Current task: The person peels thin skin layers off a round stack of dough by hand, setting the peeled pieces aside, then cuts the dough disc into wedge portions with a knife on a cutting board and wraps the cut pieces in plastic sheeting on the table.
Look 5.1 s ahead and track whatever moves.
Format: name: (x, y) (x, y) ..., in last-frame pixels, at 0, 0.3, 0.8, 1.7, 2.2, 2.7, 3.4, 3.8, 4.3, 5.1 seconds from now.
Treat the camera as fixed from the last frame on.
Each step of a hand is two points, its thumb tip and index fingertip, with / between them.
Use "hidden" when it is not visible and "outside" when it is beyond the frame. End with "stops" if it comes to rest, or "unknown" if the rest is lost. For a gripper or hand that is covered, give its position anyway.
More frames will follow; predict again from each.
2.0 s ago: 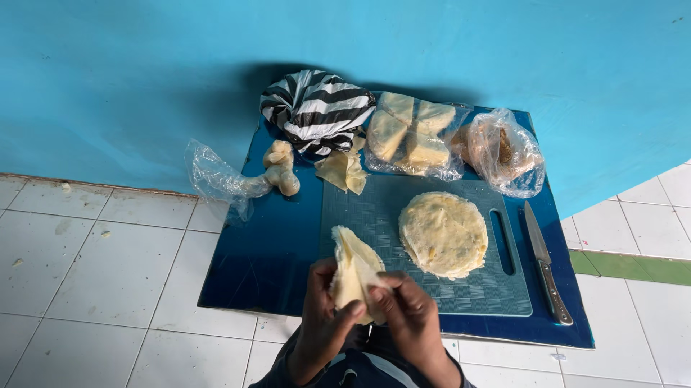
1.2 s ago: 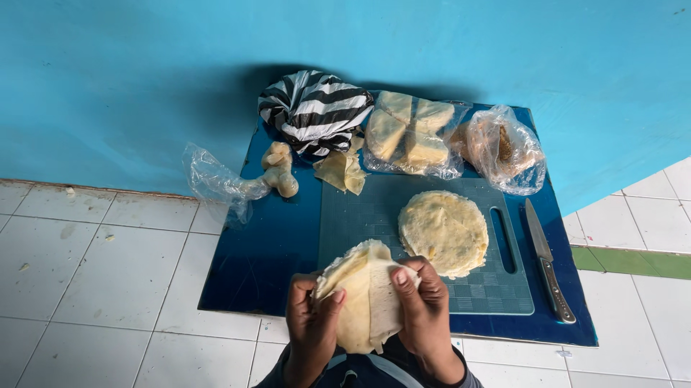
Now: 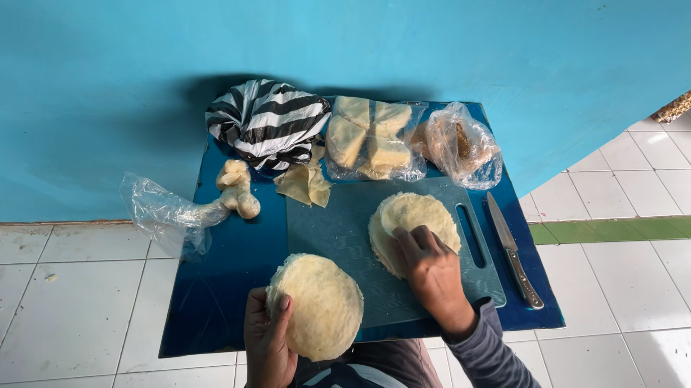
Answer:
stack of thin round dough wrappers: (316, 305) (322, 305) (340, 300) (337, 307) (343, 307) (355, 322) (312, 323) (299, 309) (290, 299) (300, 296)
thin round dough sheet: (412, 226) (414, 229) (398, 251) (398, 251) (398, 251) (398, 251) (398, 251) (398, 251) (398, 251) hidden
thin round dough sheet: hidden hidden hidden hidden hidden hidden (348, 330) (363, 328) (460, 295) (392, 228)
left hand: (282, 298)/(280, 291) (286, 299)/(289, 289) (321, 315)/(327, 287) (322, 326)/(325, 307) (349, 342)/(337, 327) (343, 355)/(330, 343) (284, 337)/(276, 328) (259, 320)/(258, 311) (255, 299)/(257, 289) (267, 299)/(276, 289)
right hand: (396, 243)/(398, 232) (387, 268)/(398, 249) (327, 369)/(350, 317) (364, 334)/(359, 329) (356, 328)/(356, 328) (368, 323)/(366, 302) (377, 299)/(366, 300) (402, 297)/(392, 296) (509, 277)/(497, 275) (375, 264)/(374, 246)

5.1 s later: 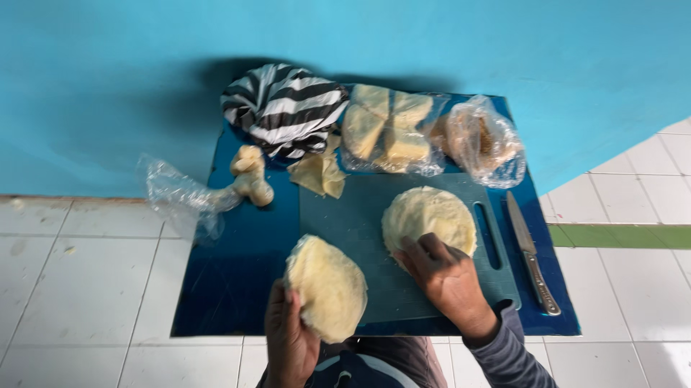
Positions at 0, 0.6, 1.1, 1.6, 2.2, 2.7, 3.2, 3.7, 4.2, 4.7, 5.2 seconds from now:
stack of thin round dough wrappers: (326, 288) (343, 284) (346, 288) (350, 307) (336, 318) (307, 297) (300, 296) (319, 293) (334, 293) (341, 298) (312, 304)
thin round dough sheet: hidden hidden hidden hidden (367, 316) (398, 307) (487, 180) (416, 224) stops
left hand: (293, 290)/(301, 280) (338, 308)/(336, 294) (355, 324)/(343, 304) (355, 333)/(344, 315) (323, 347)/(316, 332) (274, 315)/(269, 277) (281, 292)/(280, 274) (309, 295)/(306, 278) (335, 317)/(328, 286) (336, 311)/(337, 303) (270, 294)/(279, 280)
right hand: (406, 259)/(406, 240) (361, 324)/(365, 321) (370, 332)/(375, 314) (375, 312)/(381, 304) (386, 304)/(376, 293) (440, 278)/(425, 270) (472, 205)/(473, 196) (387, 271)/(399, 243) (356, 313)/(358, 299) (355, 296)/(358, 290) (423, 271)/(415, 263)

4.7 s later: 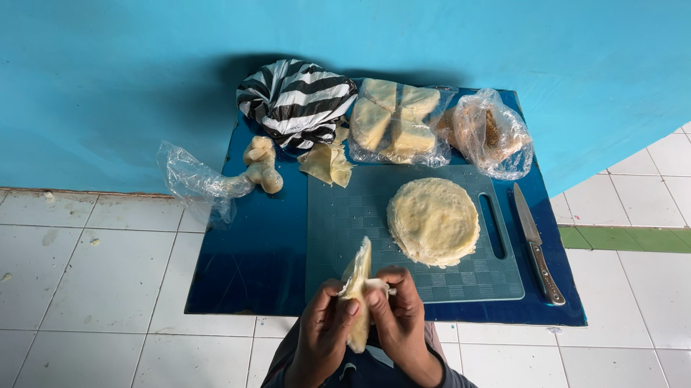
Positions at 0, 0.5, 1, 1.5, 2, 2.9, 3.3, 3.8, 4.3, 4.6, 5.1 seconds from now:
stack of thin round dough wrappers: (357, 292) (329, 298) (311, 296) (318, 295) (352, 272) (356, 279) stops
thin round dough sheet: hidden (401, 287) (546, 217) (432, 213) (430, 219) stops
left hand: (352, 305)/(354, 297) (288, 287)/(297, 273) (279, 274)/(294, 260) (294, 274)/(303, 266) (332, 281)/(346, 263) (366, 322)/(356, 283) (361, 317)/(356, 284) (363, 321)/(353, 285) (370, 329)/(356, 289) (361, 316)/(354, 289) (364, 320)/(356, 294)
right hand: (372, 290)/(374, 284) (440, 266)/(432, 259) (547, 200)/(545, 202) (408, 245)/(412, 224) (363, 320)/(371, 288) (377, 321)/(374, 318) (377, 326)/(377, 314) (375, 332)/(376, 320) (377, 324)/(374, 321) (384, 313)/(379, 314) (376, 304)/(381, 293)

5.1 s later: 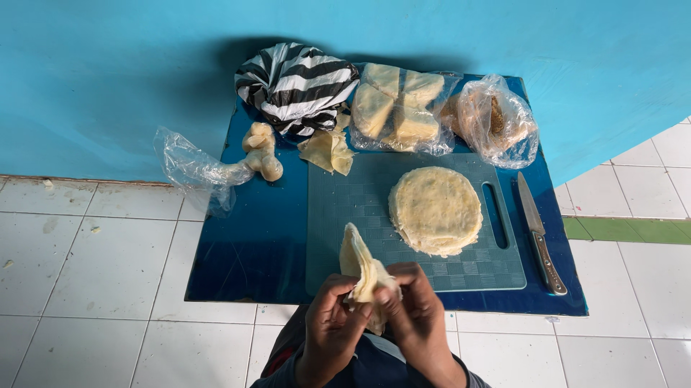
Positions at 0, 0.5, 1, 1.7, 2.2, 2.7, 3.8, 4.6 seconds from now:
stack of thin round dough wrappers: (361, 274) (350, 290) (345, 304) (315, 285) (321, 289) (329, 282) (344, 277) (346, 275)
thin round dough sheet: hidden (372, 298) (385, 305) (557, 260) (436, 202) (432, 208) stops
left hand: (367, 310)/(359, 285) (350, 297)/(344, 279) (327, 296)/(333, 285) (282, 257)/(294, 250) (296, 262)/(305, 260) (309, 262)/(317, 256) (347, 291)/(341, 260) (356, 298)/(344, 261)
right hand: (379, 295)/(384, 284) (383, 296)/(377, 292) (399, 281)/(395, 280) (598, 243)/(577, 238) (424, 234)/(423, 212) (408, 257)/(418, 230) (370, 312)/(366, 308) (377, 310)/(375, 296)

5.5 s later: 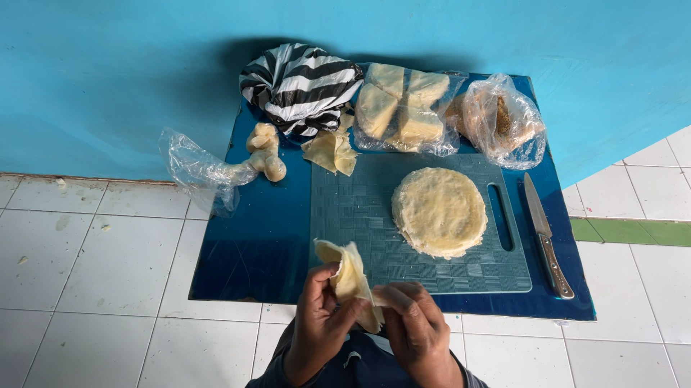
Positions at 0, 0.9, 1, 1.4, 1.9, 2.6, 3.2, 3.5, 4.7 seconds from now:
stack of thin round dough wrappers: (350, 282) (343, 291) (340, 292) (336, 295) (325, 304) (307, 274) (310, 271) (328, 263) (356, 275)
thin round dough sheet: hidden (396, 292) (403, 296) (419, 296) (392, 318) (547, 184) (429, 203) stops
left hand: (362, 301)/(344, 268) (319, 301)/(319, 288) (308, 299)/(310, 285) (294, 279)/(300, 264) (292, 303)/(295, 292) (285, 252)/(292, 246) (292, 252)/(296, 246) (310, 256)/(320, 247) (345, 287)/(351, 285)
right hand: (383, 298)/(382, 287) (424, 266)/(416, 265) (441, 267)/(431, 262) (464, 275)/(448, 270) (419, 304)/(417, 309) (519, 199)/(524, 187) (414, 241)/(419, 221) (385, 280)/(399, 244) (378, 288)/(375, 268)

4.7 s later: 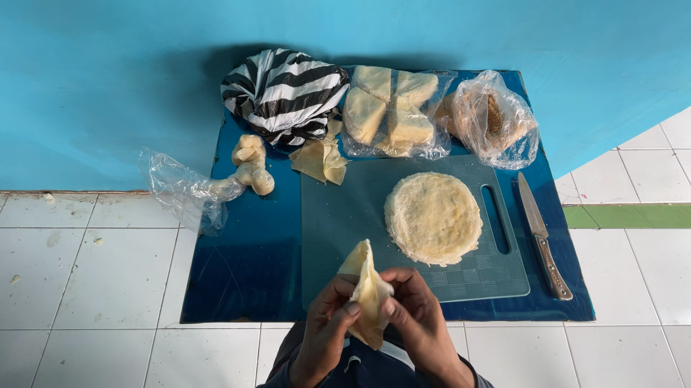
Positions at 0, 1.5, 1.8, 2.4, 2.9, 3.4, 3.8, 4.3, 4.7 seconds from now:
stack of thin round dough wrappers: (365, 291) (363, 310) (358, 318) (341, 285) (337, 274) (349, 273) (355, 273) (366, 269) (366, 274)
thin round dough sheet: hidden (393, 309) (389, 325) (421, 304) (545, 238) (431, 210) (431, 217) stops
left hand: (354, 305)/(360, 302) (346, 313)/(339, 312) (337, 304)/(328, 305) (290, 276)/(296, 279) (296, 270)/(300, 268) (308, 270)/(318, 261) (316, 277)/(339, 256) (345, 295)/(355, 263) (363, 307)/(355, 291)
right hand: (388, 304)/(384, 282) (415, 300)/(411, 296) (390, 295)/(392, 296) (462, 285)/(454, 277) (572, 219)/(560, 219) (423, 244)/(418, 222) (349, 324)/(362, 283) (369, 305)/(373, 292) (362, 335)/(376, 296)

